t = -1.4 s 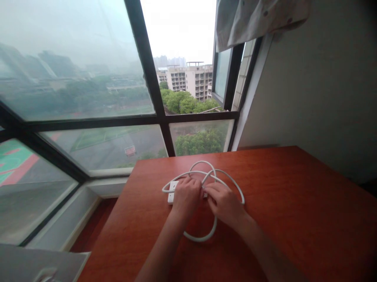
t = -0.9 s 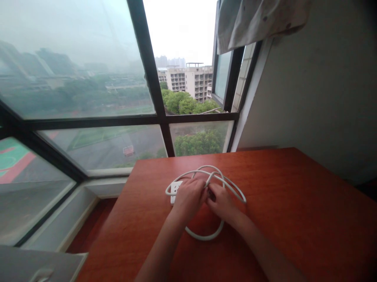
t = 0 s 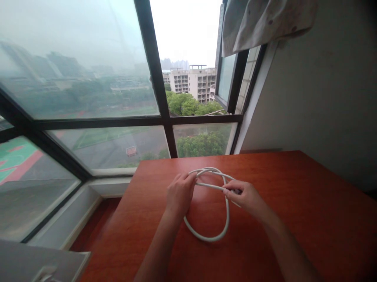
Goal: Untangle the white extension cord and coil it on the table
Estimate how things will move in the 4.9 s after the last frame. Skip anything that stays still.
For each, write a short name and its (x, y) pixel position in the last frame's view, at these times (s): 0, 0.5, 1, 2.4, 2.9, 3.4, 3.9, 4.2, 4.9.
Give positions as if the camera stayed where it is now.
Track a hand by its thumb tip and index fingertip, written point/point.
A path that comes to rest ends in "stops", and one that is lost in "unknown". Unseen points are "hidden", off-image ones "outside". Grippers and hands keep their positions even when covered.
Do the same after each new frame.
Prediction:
white extension cord: (209, 190) (223, 199) (228, 207) (227, 202) (220, 194) (220, 192) (215, 187) (212, 185) (211, 183)
left hand: (195, 181)/(197, 178) (196, 185)/(195, 187) (197, 186)/(196, 189) (196, 193)/(195, 197) (188, 194)/(185, 200) (174, 182)/(171, 179) (177, 188)/(171, 185) (174, 187)/(170, 184) (184, 216)/(185, 226)
right hand: (224, 191)/(221, 193) (283, 201)/(275, 201) unknown

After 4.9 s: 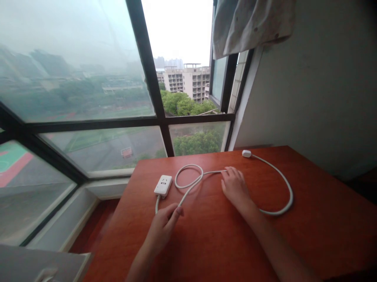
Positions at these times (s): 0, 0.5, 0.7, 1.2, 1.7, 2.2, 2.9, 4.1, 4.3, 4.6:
white extension cord: (206, 179) (207, 179) (207, 181) (208, 182) (216, 181) (208, 186) (200, 186) (197, 195) (197, 190) (196, 188)
left hand: (182, 209)/(182, 219) (176, 223)/(182, 224) (158, 223)/(164, 225) (174, 215)/(177, 209) (164, 194)/(164, 196) (140, 194)/(142, 197) (182, 206)/(185, 197) (180, 193)/(187, 192) (182, 198)/(186, 200) (175, 196)/(177, 197)
right hand: (225, 180)/(220, 175) (245, 185)/(233, 177) (250, 185)/(237, 176) (234, 185)/(225, 177) (208, 191)/(202, 190) (210, 188)/(206, 185) (198, 187)/(193, 183) (206, 215)/(200, 199) (205, 205)/(200, 190) (204, 200)/(202, 181)

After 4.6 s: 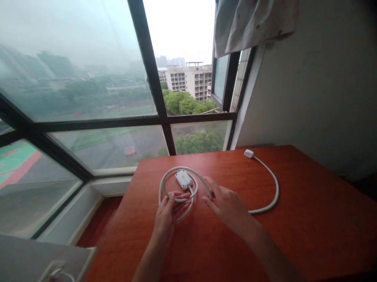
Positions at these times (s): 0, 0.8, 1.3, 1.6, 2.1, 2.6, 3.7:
white extension cord: (197, 186) (202, 181) (196, 180) (199, 184) (206, 188) (200, 190) (192, 191)
left hand: (177, 194)/(178, 195) (184, 187)/(180, 186) (187, 189)/(184, 189) (193, 193)/(190, 197) (219, 202)/(216, 194) (232, 225)/(236, 214) (203, 226)/(206, 227)
right hand: (205, 198)/(203, 180) (237, 201)/(232, 201) (240, 170)/(239, 168) (255, 182)/(255, 177) (258, 194)/(254, 188) (247, 197)/(243, 189) (238, 179)/(235, 175)

